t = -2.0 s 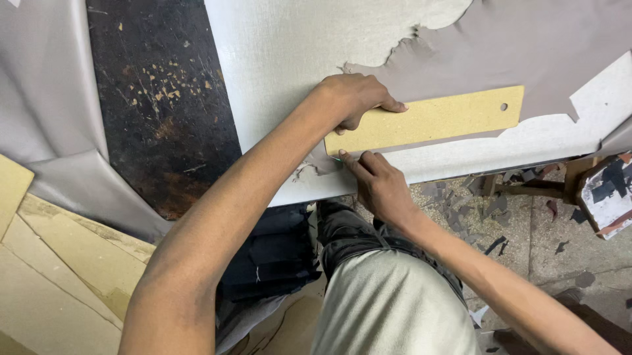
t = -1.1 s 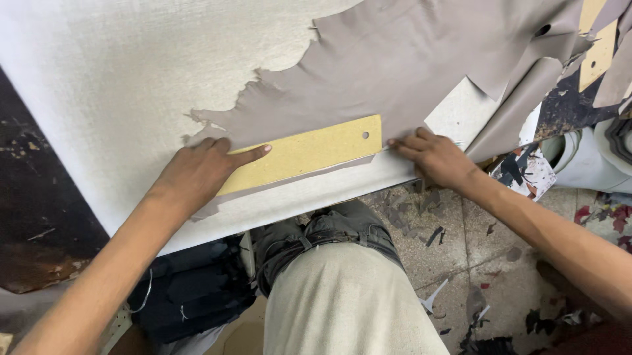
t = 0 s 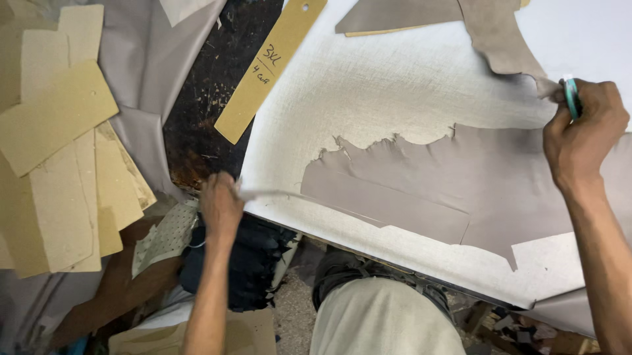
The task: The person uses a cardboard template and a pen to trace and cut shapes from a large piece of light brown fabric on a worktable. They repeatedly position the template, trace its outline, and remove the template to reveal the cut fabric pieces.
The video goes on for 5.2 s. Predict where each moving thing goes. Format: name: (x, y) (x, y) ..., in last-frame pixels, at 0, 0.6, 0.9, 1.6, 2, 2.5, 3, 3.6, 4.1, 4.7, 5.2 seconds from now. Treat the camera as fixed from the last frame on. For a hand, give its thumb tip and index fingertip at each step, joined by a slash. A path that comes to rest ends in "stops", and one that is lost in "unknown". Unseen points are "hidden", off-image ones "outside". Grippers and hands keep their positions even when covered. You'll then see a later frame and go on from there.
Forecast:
teal cutting knife: (572, 98) (501, 264) (465, 223) (467, 215) (394, 95) (344, 108) (430, 262) (549, 277) (583, 277) outside outside
large ragged light brown fabric: (474, 182) (474, 182) (474, 182) (474, 182) (474, 182) (474, 182) (486, 172) (490, 185) (416, 153) (416, 156) (422, 182)
light brown fabric strip: (499, 35) (394, 241) (376, 195) (370, 190) (289, 128) (258, 47) stops
light brown fabric strip: (383, 204) (383, 204) (367, 191) (338, 168) (277, 116) hidden hidden hidden hidden hidden hidden
left hand: (250, 194)/(235, 188) (331, 236)/(330, 234) (314, 171)/(311, 153) (304, 170)/(302, 165) (212, 162)/(204, 155) (241, 151)/(239, 142) (321, 152)/(324, 141) (364, 151)/(356, 150) (245, 108)/(242, 111) (340, 119)/(324, 101) (242, 116)/(242, 115)
right hand: (574, 122)/(562, 113) (477, 253)/(468, 253) (451, 208)/(443, 216) (446, 216)/(451, 222) (371, 94)/(384, 94) (339, 109)/(345, 115) (433, 268)/(436, 262) (545, 279)/(545, 281) (565, 269)/(575, 262) outside outside

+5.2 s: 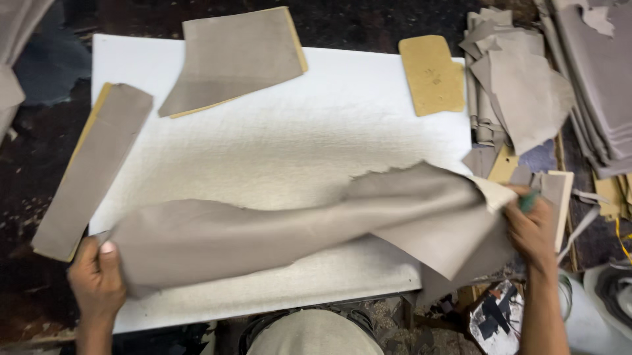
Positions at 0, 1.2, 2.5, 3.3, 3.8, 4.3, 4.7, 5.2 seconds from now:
teal cutting knife: (527, 202) (503, 240) (352, 270) (339, 275) (323, 283) (333, 180) (292, 84) (290, 98)
large ragged light brown fabric: (316, 227) (305, 259) (332, 206) (318, 215) (307, 224) (293, 240) stops
curved cardboard template with red writing: (202, 108) (202, 108) (202, 108) (202, 108) (202, 108) (202, 108) (202, 108) (246, 106)
curved light brown fabric panel: (235, 57) (235, 57) (235, 57) (235, 57) (235, 57) (235, 57) (235, 57) (228, 90)
left hand: (108, 247)/(111, 246) (195, 236)/(188, 230) (185, 262)/(158, 262) (159, 265)/(152, 271) (155, 275)/(141, 256) (248, 266)/(233, 242) (161, 310)/(141, 295) (163, 313)/(137, 299)
right hand: (507, 194)/(499, 191) (475, 250)/(494, 243) (336, 276)/(344, 277) (322, 276)/(320, 275) (307, 289)/(311, 294) (321, 181)/(329, 176) (275, 100)/(298, 83) (267, 86)/(272, 93)

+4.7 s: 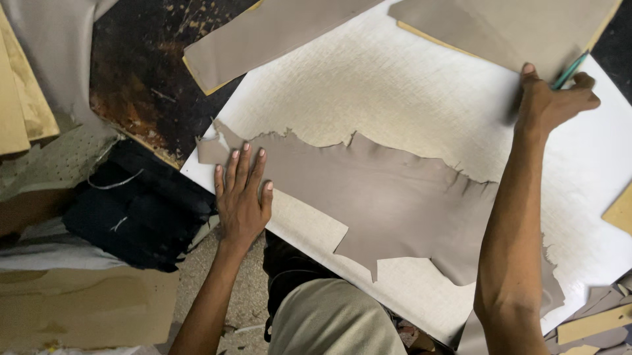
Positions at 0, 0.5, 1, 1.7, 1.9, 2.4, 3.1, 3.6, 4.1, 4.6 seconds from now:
teal cutting knife: (569, 72) (579, 98) (476, 270) (471, 253) (469, 251) (403, 331) (496, 303) (479, 287) (484, 280) (476, 268)
large ragged light brown fabric: (385, 202) (385, 202) (385, 202) (385, 202) (385, 202) (385, 202) (385, 202) (488, 234) (518, 245) (505, 225)
curved cardboard template with red writing: (439, 42) (536, 64) (442, 191) (418, 192) (418, 192) (358, 222) (416, 196) (417, 194) (422, 199) (426, 203)
curved light brown fabric panel: (513, 28) (512, 14) (483, 86) stops
left hand: (271, 181)/(263, 151) (267, 182)/(256, 150) (277, 180)/(269, 152) (347, 208)/(343, 182) (349, 207)/(346, 185) (361, 218)/(351, 192) (351, 206)/(349, 187) (350, 205)/(347, 187) (357, 208)/(354, 190) (352, 212)/(353, 195)
right hand: (529, 71)/(573, 77) (574, 61)/(564, 73) (479, 248)/(496, 236) (456, 235)/(475, 223) (459, 236)/(478, 225) (400, 322)/(409, 307) (485, 286)/(485, 296) (470, 273)/(471, 282) (485, 268)/(483, 259) (463, 261)/(468, 256)

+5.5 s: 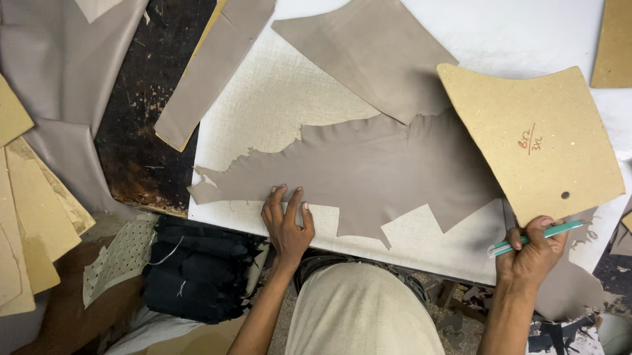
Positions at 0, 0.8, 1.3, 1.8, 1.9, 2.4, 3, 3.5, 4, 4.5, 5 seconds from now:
teal cutting knife: (538, 237) (509, 214) (424, 189) (409, 130) (376, 92) (324, 101) (312, 111) (307, 107) (305, 117) (297, 110) (287, 107)
curved cardboard template with red writing: (533, 138) (488, 127) (357, 159) (348, 158) (333, 167) stops
curved light brown fabric panel: (375, 54) (375, 54) (375, 54) (375, 54) (347, 35) (377, 12) stops
left hand: (305, 206)/(299, 191) (337, 220)/(343, 204) (267, 199)/(264, 180) (285, 193)/(280, 169) (306, 190)/(303, 163) (329, 185)/(322, 158) (330, 175)/(328, 143) (329, 179)/(329, 149) (337, 178)/(339, 150) (340, 179)/(340, 151) (337, 182)/(334, 158)
right hand: (534, 216)/(550, 218) (504, 194)/(511, 201) (406, 184)/(411, 187) (393, 134)/(404, 123) (365, 98)/(372, 78) (314, 115)/(327, 95) (323, 113)/(314, 97) (313, 111)/(309, 107) (298, 121)/(306, 117) (292, 116)/(300, 109) (290, 108)/(291, 106)

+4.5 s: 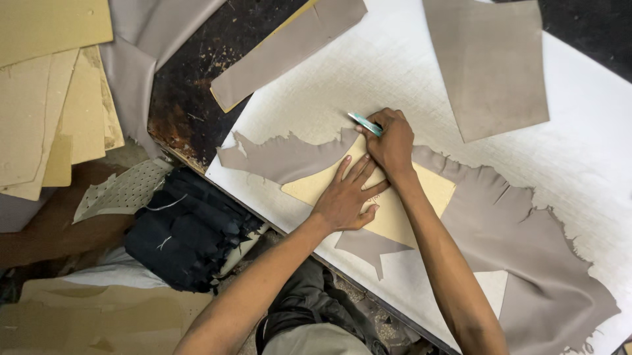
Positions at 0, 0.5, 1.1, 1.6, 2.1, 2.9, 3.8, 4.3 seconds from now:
teal cutting knife: (366, 124) (358, 118) (349, 123) (347, 125) (346, 125) (397, 131) (357, 183) (419, 227)
curved cardboard template with red writing: (380, 195) (380, 195) (380, 195) (380, 195) (380, 195) (380, 195) (364, 195) (380, 194)
left hand: (377, 207)/(389, 180) (373, 208)/(379, 184) (362, 209)/(373, 181) (361, 217)/(373, 188) unknown
right hand: (359, 128)/(370, 125) (361, 119)/(362, 118) (341, 127)/(350, 125) (352, 129)/(351, 127) (352, 136)/(350, 123) (384, 134)/(387, 128) (330, 187)/(357, 160) (403, 213)/(409, 204)

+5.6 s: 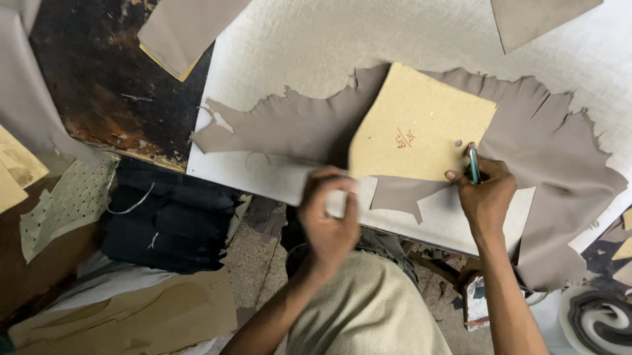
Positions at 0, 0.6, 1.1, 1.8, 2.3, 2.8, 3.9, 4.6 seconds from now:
teal cutting knife: (473, 165) (472, 168) (471, 171) (470, 170) (450, 233) (501, 191) (504, 86) (499, 79)
curved cardboard template with red writing: (420, 128) (464, 184) (409, 145) (418, 126) (421, 130) (437, 134) (409, 136) (409, 136)
left hand: (359, 189)/(358, 184) (466, 295)/(480, 293) (334, 206)/(335, 194) (372, 163)/(366, 124) (386, 166)/(385, 119) (390, 167)/(383, 123) (474, 181)/(492, 144) (464, 178)/(473, 150)
right hand: (449, 175)/(468, 162) (468, 179)/(468, 184) (447, 181)/(465, 167) (449, 174)/(469, 158) (430, 217)/(442, 202) (478, 183)/(484, 175) (511, 97)/(519, 85) (502, 87)/(504, 78)

